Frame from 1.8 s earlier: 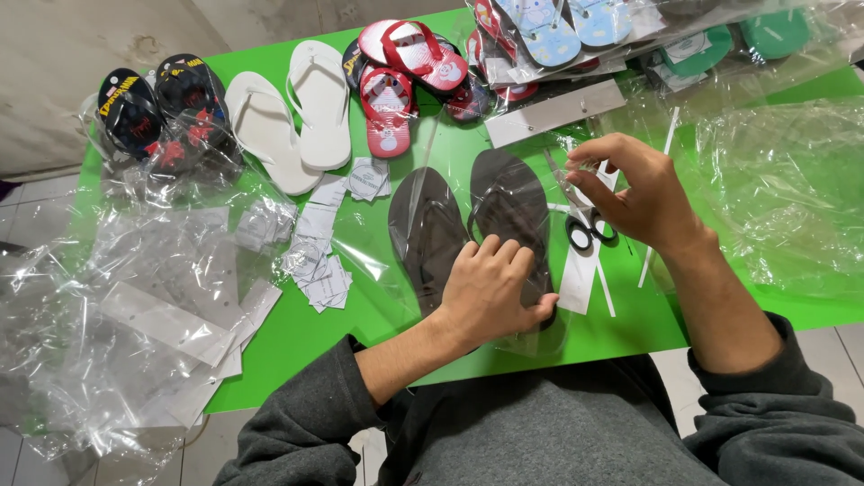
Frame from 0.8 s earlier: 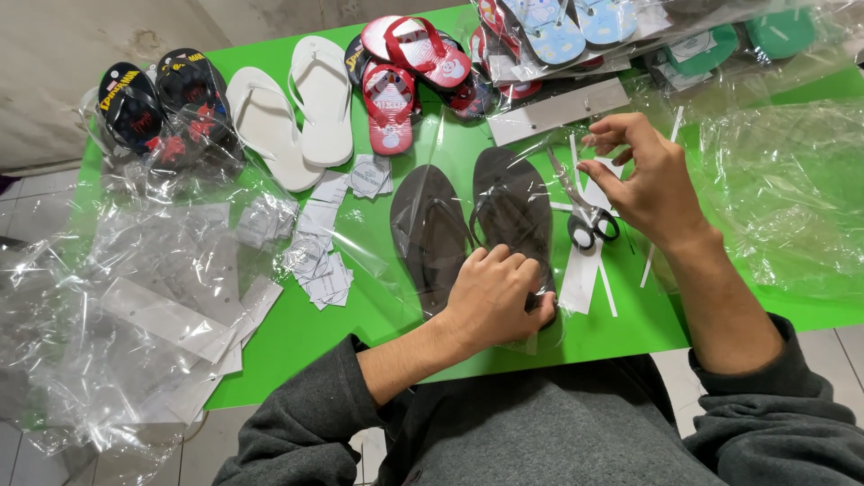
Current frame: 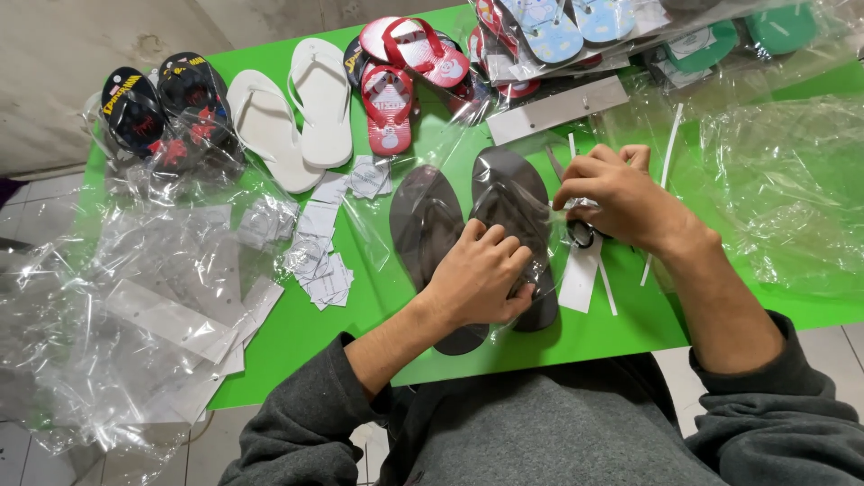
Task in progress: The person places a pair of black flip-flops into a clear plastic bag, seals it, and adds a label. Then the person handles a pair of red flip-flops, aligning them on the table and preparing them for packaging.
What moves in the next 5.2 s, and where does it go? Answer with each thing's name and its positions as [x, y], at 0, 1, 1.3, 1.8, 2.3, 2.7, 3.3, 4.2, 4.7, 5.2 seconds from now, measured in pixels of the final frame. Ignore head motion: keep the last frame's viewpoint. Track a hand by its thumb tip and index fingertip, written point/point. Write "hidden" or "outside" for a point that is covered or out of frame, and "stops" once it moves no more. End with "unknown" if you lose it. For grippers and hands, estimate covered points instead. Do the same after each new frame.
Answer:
pair of black flip-flops: [470, 224] [470, 224] [470, 224] [470, 224] [470, 224] [470, 224] [470, 224] [473, 242] [476, 246] [540, 280]
clear plastic bag: [456, 227] [457, 231] [461, 229] [457, 227] [470, 182] [486, 164] [283, 79] [340, 95] [361, 99] [397, 125]
left hand: [527, 290]/[513, 269] [540, 304]/[510, 267] [544, 296]/[509, 264] [543, 292]/[533, 238] [497, 227]/[512, 235] [423, 181]/[452, 104] [201, 120]/outside [358, 173]/[388, 132] [358, 176]/[374, 133] [390, 209]/[412, 137]
right hand: [569, 220]/[565, 203] [556, 246]/[565, 229] [547, 225]/[562, 214] [550, 204]/[553, 200] [571, 175]/[567, 176] [610, 178]/[615, 182] [570, 196]/[572, 196] [488, 278]/[459, 247] [489, 255]/[475, 235] [580, 293]/[545, 284]

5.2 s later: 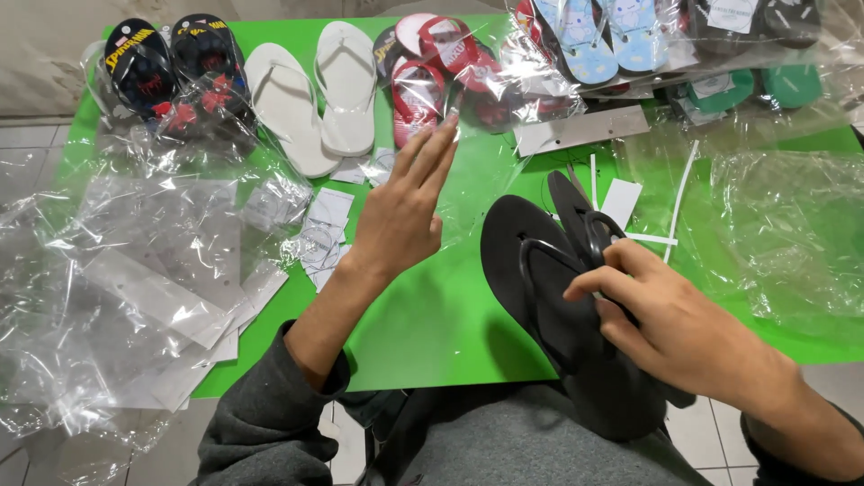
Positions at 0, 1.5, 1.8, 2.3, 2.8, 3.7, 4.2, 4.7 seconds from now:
pair of black flip-flops: [578, 294] [560, 255] [552, 250] [557, 251] [606, 269] [557, 252] [551, 224] [539, 218]
clear plastic bag: [439, 121] [475, 125] [477, 127] [485, 126] [503, 125] [509, 130] [510, 121] [510, 145]
left hand: [417, 206]/[454, 136] [441, 242]/[509, 180] [442, 241]/[512, 182] [467, 275]/[508, 184] [457, 282]/[533, 208] [458, 279]/[536, 210] [471, 280]/[546, 213] [479, 287]/[553, 226]
right hand: [610, 311]/[574, 298] [581, 246]/[556, 250] [572, 249]/[549, 245] [567, 253]/[553, 248] [580, 285]/[564, 285] [551, 259]/[538, 252] [546, 238]/[542, 231] [527, 235]/[524, 225]

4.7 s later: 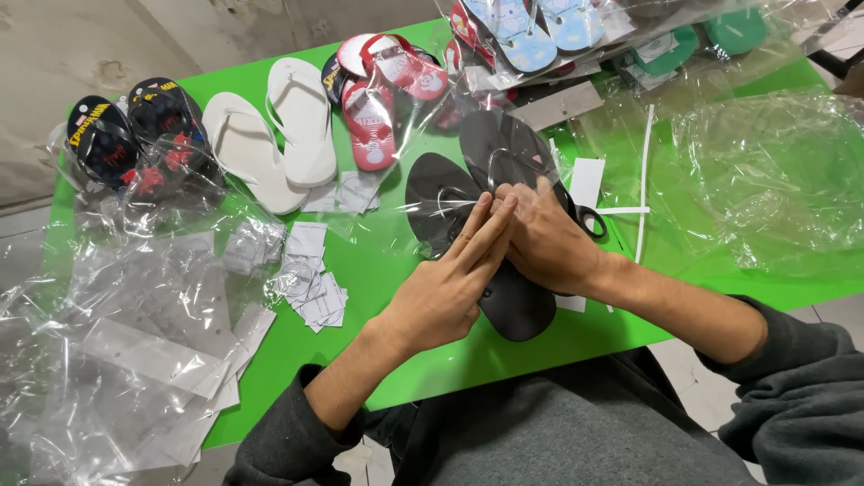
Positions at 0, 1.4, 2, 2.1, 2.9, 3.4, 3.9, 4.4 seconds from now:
pair of black flip-flops: [491, 216] [467, 223] [459, 228] [462, 231] [464, 237] [451, 238] [440, 237] [463, 223]
clear plastic bag: [456, 149] [450, 202] [449, 213] [453, 217] [457, 234] [460, 247] [459, 246] [469, 231]
left hand: [456, 291]/[513, 220] [528, 206]/[523, 197] [515, 186]/[546, 207] [560, 196]/[568, 201] [585, 213]/[588, 228] [623, 249]/[620, 250] [657, 271]/[652, 273] [560, 352]/[553, 379]
right hand: [498, 230]/[494, 221] [487, 244]/[493, 250] [472, 252]/[469, 257] [474, 253]/[470, 258] [475, 258]/[471, 262] [460, 267]/[447, 261] [446, 251]/[424, 242] [468, 225]/[450, 224]

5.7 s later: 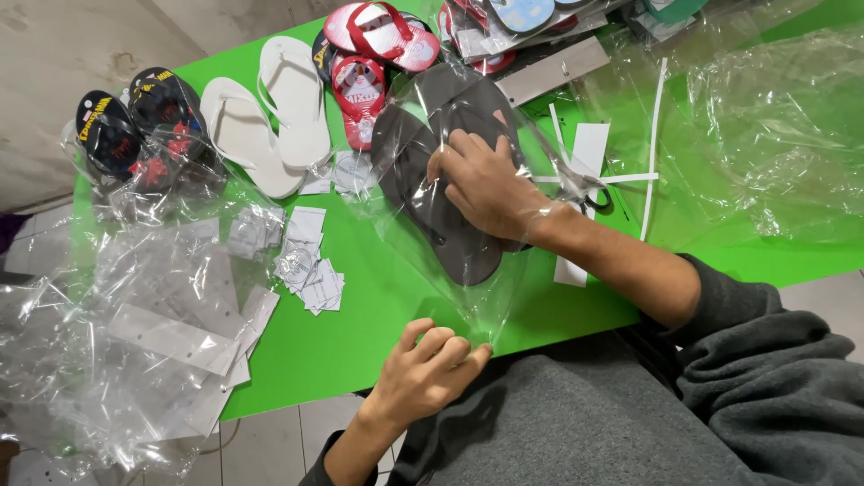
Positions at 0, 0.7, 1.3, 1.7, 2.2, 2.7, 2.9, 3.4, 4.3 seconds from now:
pair of black flip-flops: [452, 175] [441, 182] [438, 182] [428, 182] [430, 190] [427, 198] [431, 190] [434, 198] [439, 220]
clear plastic bag: [456, 200] [453, 200] [453, 198] [447, 196] [445, 205] [456, 217] [455, 214] [454, 231] [449, 242]
left hand: [481, 344]/[481, 353] [564, 366]/[569, 352] [567, 342]/[534, 281] [567, 344]/[552, 306] [538, 279]/[532, 268] [575, 239]/[569, 241] [588, 259]/[579, 262] [408, 223]/[375, 193] [332, 226]/[311, 183]
right hand: [458, 178]/[436, 180] [448, 184]/[426, 186] [442, 183]/[418, 185] [437, 187]/[406, 183] [444, 198]/[421, 191] [437, 211]/[416, 205] [435, 202]/[414, 194] [457, 253]/[429, 216] [576, 303]/[577, 309]

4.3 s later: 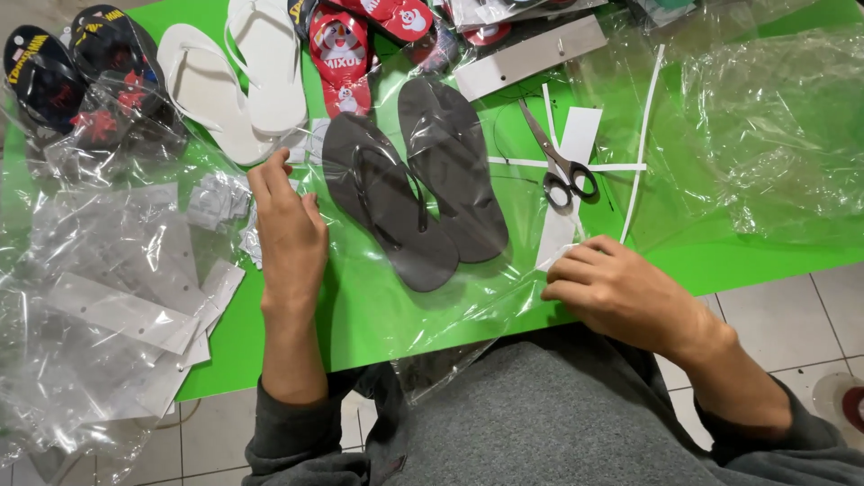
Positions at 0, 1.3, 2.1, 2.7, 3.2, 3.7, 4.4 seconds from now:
left hand: [306, 199]/[283, 149] [461, 346]/[452, 343] [438, 375]/[442, 367] [401, 375]/[425, 328] [404, 378]/[382, 380] [347, 318]/[337, 314] [271, 260]/[256, 244]
right hand: [558, 291]/[558, 297] [528, 330]/[524, 322] [567, 307]/[554, 292] [574, 293]/[570, 285] [577, 296]/[572, 290] [574, 312]/[584, 311] [577, 312]/[568, 293]

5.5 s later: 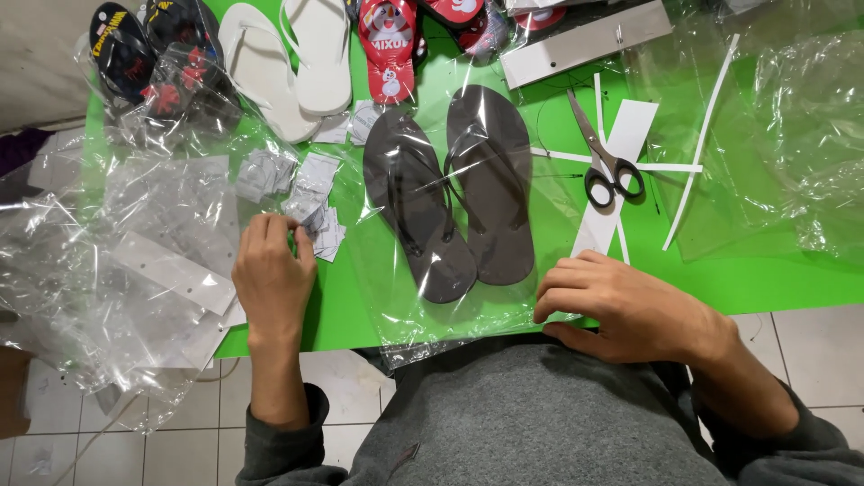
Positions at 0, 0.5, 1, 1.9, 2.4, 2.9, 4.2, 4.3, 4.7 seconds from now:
small white printed label: [292, 235] [404, 251] [525, 277] [554, 353] [507, 386] hidden [449, 266] [435, 272] [435, 272]
left hand: [298, 232]/[292, 233] [410, 285]/[400, 284] [489, 302]/[473, 308] [473, 335]/[453, 332] [465, 319]/[452, 328] [463, 321]/[442, 332] [495, 342]/[472, 347] [494, 340]/[472, 344] [489, 343]/[466, 343]
right hand: [548, 335]/[538, 327] [530, 322]/[524, 305] [534, 291]/[539, 303] [567, 360]/[530, 338] [523, 381]/[527, 370] [489, 322]/[497, 328] [520, 272]/[475, 245] [519, 278]/[466, 247] [517, 289]/[470, 259]

